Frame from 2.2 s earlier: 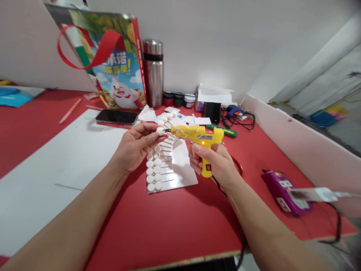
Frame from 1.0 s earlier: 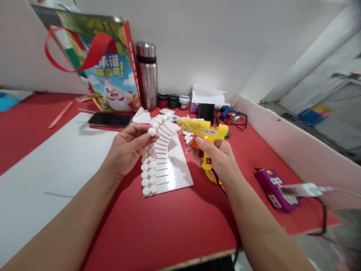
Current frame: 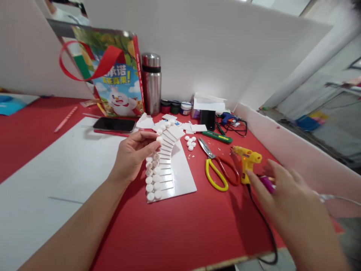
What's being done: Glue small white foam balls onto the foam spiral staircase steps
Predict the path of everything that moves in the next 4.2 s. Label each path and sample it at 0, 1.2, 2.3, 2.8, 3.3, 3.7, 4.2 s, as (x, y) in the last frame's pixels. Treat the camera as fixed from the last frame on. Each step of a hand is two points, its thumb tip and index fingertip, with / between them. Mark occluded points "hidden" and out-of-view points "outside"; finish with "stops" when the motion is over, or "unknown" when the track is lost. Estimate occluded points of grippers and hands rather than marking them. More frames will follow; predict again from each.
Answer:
white foam spiral staircase model: (166, 166) (166, 167) (170, 173) stops
small white foam ball: (160, 140) (168, 143) (161, 151) stops
left hand: (160, 143)/(156, 138) (152, 137)/(151, 144) (160, 145)/(159, 149) (161, 146)/(161, 149) (161, 146)/(161, 148) (162, 146)/(162, 149) (163, 151)/(164, 147)
right hand: (248, 169)/(256, 162) (167, 143)/(170, 140) (165, 152)/(165, 151) (166, 152)/(162, 151) (166, 151)/(162, 152) (167, 151)/(162, 152) (169, 153)/(168, 153)

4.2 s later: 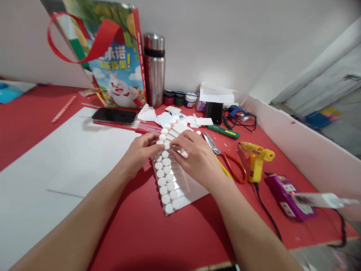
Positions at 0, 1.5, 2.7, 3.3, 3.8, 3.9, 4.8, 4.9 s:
small white foam ball: hidden hidden hidden hidden (204, 127) (205, 124) (190, 149) (183, 149)
left hand: (167, 145)/(167, 141) (167, 149)/(169, 142) (162, 133)/(162, 139) (164, 137)/(162, 132) (160, 137)/(160, 129) (161, 138)/(162, 130) (185, 160)/(190, 150) (183, 155)/(186, 146)
right hand: (173, 148)/(172, 148) (169, 147)/(167, 149) (206, 136)/(196, 126) (204, 134)/(197, 127) (206, 129)/(204, 118) (206, 130)/(204, 117) (200, 167)/(197, 143) (225, 168)/(221, 159)

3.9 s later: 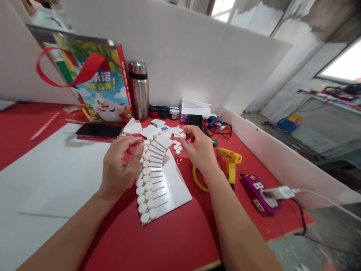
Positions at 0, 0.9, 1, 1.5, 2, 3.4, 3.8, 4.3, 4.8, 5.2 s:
yellow hot glue gun: (231, 158) (231, 158) (231, 158) (228, 155) (239, 152) (188, 158) (187, 158) stops
small white foam ball: (183, 135) (166, 157) (161, 157) (146, 149) (149, 151) stops
left hand: (142, 149)/(143, 142) (162, 167)/(167, 158) (161, 163)/(163, 155) (147, 147)/(149, 151) (146, 155)/(149, 144) (152, 151)/(150, 145) stops
right hand: (183, 139)/(181, 129) (175, 172)/(170, 151) (195, 171)/(193, 164) (226, 166)/(232, 165) (230, 158)/(232, 160) (179, 165)/(184, 177) stops

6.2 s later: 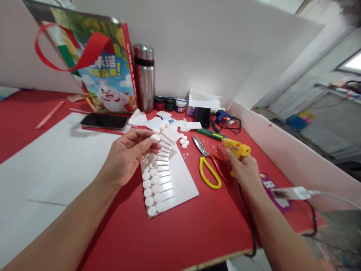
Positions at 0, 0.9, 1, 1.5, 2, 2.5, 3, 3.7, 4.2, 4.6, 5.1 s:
left hand: (154, 139)/(154, 135) (159, 143)/(154, 146) (160, 143)/(154, 146) (161, 143)/(152, 150) (160, 140)/(151, 150) (139, 129)/(137, 139) (149, 140)/(149, 146) (151, 140)/(151, 146) (152, 139)/(150, 147) (153, 141)/(153, 143) (156, 150)/(154, 141)
right hand: (226, 149)/(227, 157) (233, 165)/(239, 167) (239, 168)/(244, 165) (173, 164)/(164, 156) (165, 150)/(160, 145) (162, 137)/(165, 138) (161, 143)/(160, 141) (162, 141)/(159, 142) (166, 143)/(160, 136) (160, 143)/(157, 142) (162, 143)/(159, 144)

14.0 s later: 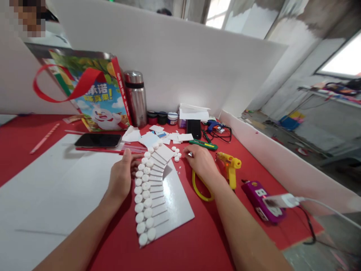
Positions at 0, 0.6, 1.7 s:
small white foam ball: hidden (179, 154) (161, 176)
left hand: (127, 149)/(143, 156) (125, 151)/(138, 153) (160, 178)/(162, 170)
right hand: (189, 155)/(184, 154) (182, 156)/(178, 155) (165, 174)/(164, 165)

